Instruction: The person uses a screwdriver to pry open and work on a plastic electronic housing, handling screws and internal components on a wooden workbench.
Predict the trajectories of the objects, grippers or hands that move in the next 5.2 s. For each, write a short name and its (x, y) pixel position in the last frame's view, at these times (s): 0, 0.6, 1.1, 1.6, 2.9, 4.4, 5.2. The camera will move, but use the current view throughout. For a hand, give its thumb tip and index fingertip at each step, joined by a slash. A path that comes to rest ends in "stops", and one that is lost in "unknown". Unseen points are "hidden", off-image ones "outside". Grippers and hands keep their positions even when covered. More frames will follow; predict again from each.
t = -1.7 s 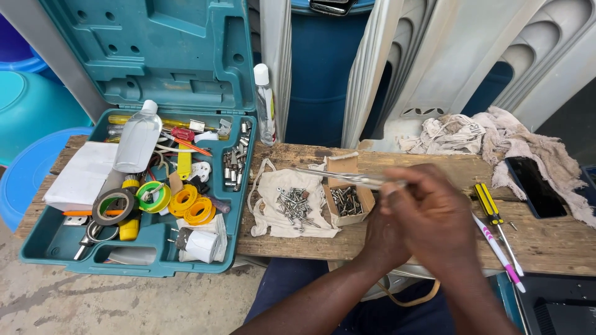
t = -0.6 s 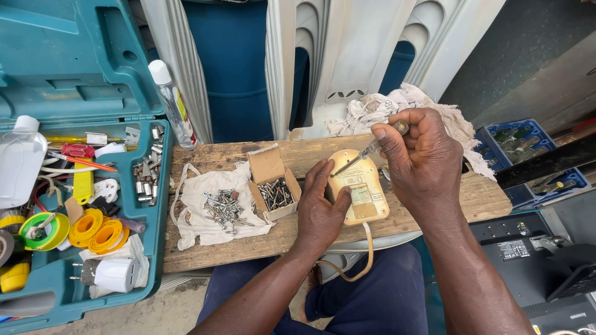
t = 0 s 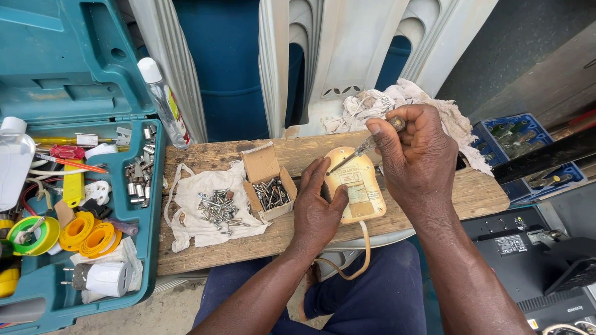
clear-handled screwdriver: (367, 145) (345, 141) (350, 144) hidden (345, 138) (364, 147) (370, 143)
right hand: (377, 123)/(394, 119) (335, 126)/(361, 117) (355, 113)/(349, 113) (359, 102)/(357, 122) (340, 121)/(353, 91) (364, 122)/(381, 116) (378, 119)/(393, 112)

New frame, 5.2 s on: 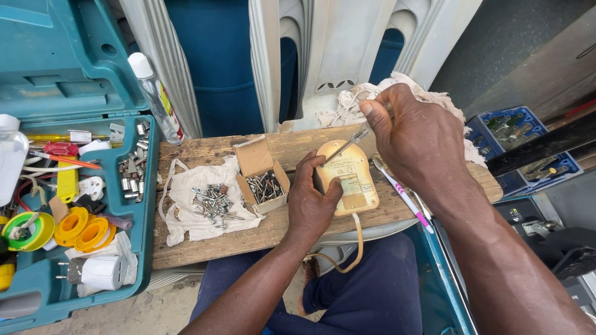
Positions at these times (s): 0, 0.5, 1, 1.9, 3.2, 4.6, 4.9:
clear-handled screwdriver: (359, 135) (364, 140) (371, 138) (359, 224) stops
left hand: (336, 182)/(323, 159) (337, 182)/(323, 159) (323, 171)/(325, 162) (322, 169)/(327, 162) (329, 167)/(324, 165) stops
right hand: (367, 110)/(382, 104) (379, 131)/(364, 94) (382, 132)/(385, 104) (348, 190)/(355, 183) stops

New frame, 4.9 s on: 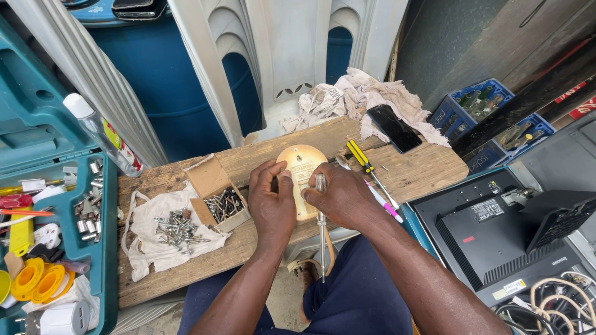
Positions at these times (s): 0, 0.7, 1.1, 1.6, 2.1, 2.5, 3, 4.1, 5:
clear-handled screwdriver: (322, 221) (323, 220) (322, 222) (322, 221) (322, 221) (323, 222) (321, 220) (323, 222) (318, 209)
cream plastic housing with cord: (304, 179) (302, 178) (303, 179) (303, 179) (302, 179) (303, 180) (302, 178) (303, 179) (294, 166)
left hand: (285, 170)/(281, 164) (279, 173)/(283, 169) (283, 174)/(281, 166) (289, 167)/(277, 174) (282, 168)/(279, 170) (291, 167)/(275, 171) (285, 166)/(279, 170) (284, 157)/(277, 169) (216, 129)/(214, 128)

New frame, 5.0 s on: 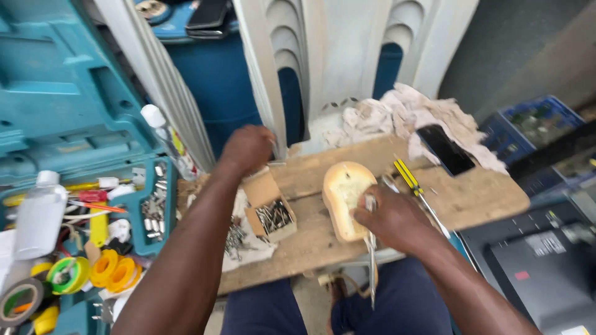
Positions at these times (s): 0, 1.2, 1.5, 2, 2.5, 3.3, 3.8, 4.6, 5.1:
clear-handled screwdriver: (371, 245) (418, 253) (404, 214) (332, 213) (289, 225) (337, 255) (316, 276) (293, 233) (406, 207)
cream plastic housing with cord: (351, 200) (354, 213) stops
long silver screw: (277, 164) (278, 160) (287, 195) (277, 204) (267, 213) (271, 203) (290, 210) (254, 198) (302, 209)
left hand: (272, 156)/(269, 153) (266, 152)/(270, 140) (271, 187)/(276, 177) (275, 207)/(274, 202) (259, 200)/(260, 200) (268, 206)/(281, 203) (287, 213)/(294, 208) (254, 202)/(258, 201) (348, 220)/(351, 220)
right hand: (359, 226)/(365, 222) (398, 204)/(388, 202) (383, 218)/(393, 215) (324, 219)/(316, 216) (285, 228)/(284, 225) (311, 202)/(311, 204) (300, 206)/(301, 219) (272, 230)/(285, 234) (391, 219)/(394, 223)

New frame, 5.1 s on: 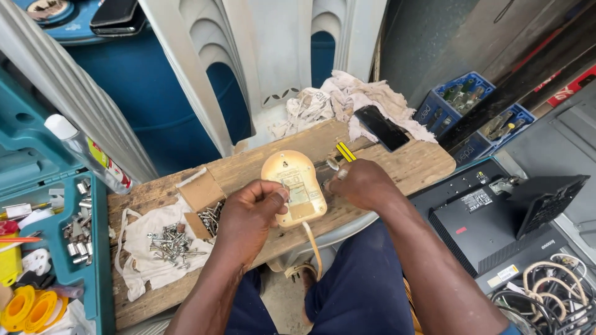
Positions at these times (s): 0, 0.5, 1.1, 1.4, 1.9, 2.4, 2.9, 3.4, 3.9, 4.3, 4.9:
clear-handled screwdriver: (342, 174) (334, 180) (368, 198) (346, 200) (322, 203) (337, 220) (336, 215) (334, 214) (334, 213) (338, 212) (341, 210)
long silver screw: (235, 190) (286, 194) (294, 192) (298, 191) (271, 176) (278, 188) (286, 195) (286, 197) (286, 197) (275, 198) (288, 200)
short silver screw: hidden hidden hidden hidden (282, 168) (286, 179) (290, 191) (290, 195) (290, 195) (293, 190) (299, 194)
left hand: (283, 193)/(286, 193) (284, 193)/(290, 194) (287, 193)/(292, 193) (294, 189)/(299, 188) (271, 179)/(276, 181) (274, 188)/(279, 187) (279, 196)/(285, 193) (280, 198)/(285, 194) (281, 199)/(286, 193) (275, 199)/(280, 195) (290, 209)/(293, 193)
right hand: (329, 187)/(334, 191) (323, 192)/(336, 190) (327, 178)/(332, 178) (312, 167)/(304, 158) (286, 170)/(289, 169) (297, 187)/(294, 183) (294, 191)/(292, 188) (294, 194)/(290, 189) (294, 194)/(291, 189) (296, 192)/(292, 189) (305, 203)/(305, 192)

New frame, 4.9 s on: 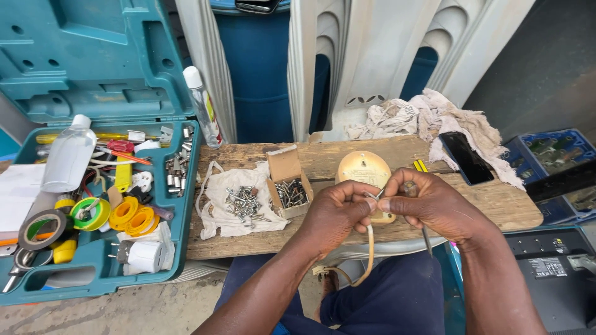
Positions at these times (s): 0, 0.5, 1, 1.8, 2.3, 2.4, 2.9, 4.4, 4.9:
clear-handled screwdriver: (420, 221) (441, 229) (451, 224) (420, 193) (410, 201) (411, 200) (417, 198) (406, 202) (415, 198)
long silver screw: (371, 195) (375, 194) (380, 193) (383, 201) (363, 193) (363, 195) (357, 194) (355, 191) (365, 198)
short silver screw: (380, 194) (396, 206) hidden hidden hidden hidden hidden hidden hidden
left hand: (371, 204)/(376, 191) (388, 212)/(389, 207) (380, 201)/(378, 201) (375, 199)/(370, 193) (355, 189)/(352, 186) (354, 190)/(352, 187) (350, 189)/(351, 184) (346, 190)/(347, 188) (356, 193)/(358, 190)
right hand: (384, 204)/(386, 194) (401, 213)/(404, 211) (416, 195)/(410, 192) (400, 213)/(407, 201) (402, 219)/(404, 213) (401, 220)/(403, 214) (408, 212)/(407, 205) (393, 231)/(394, 214) (410, 216)/(403, 206)

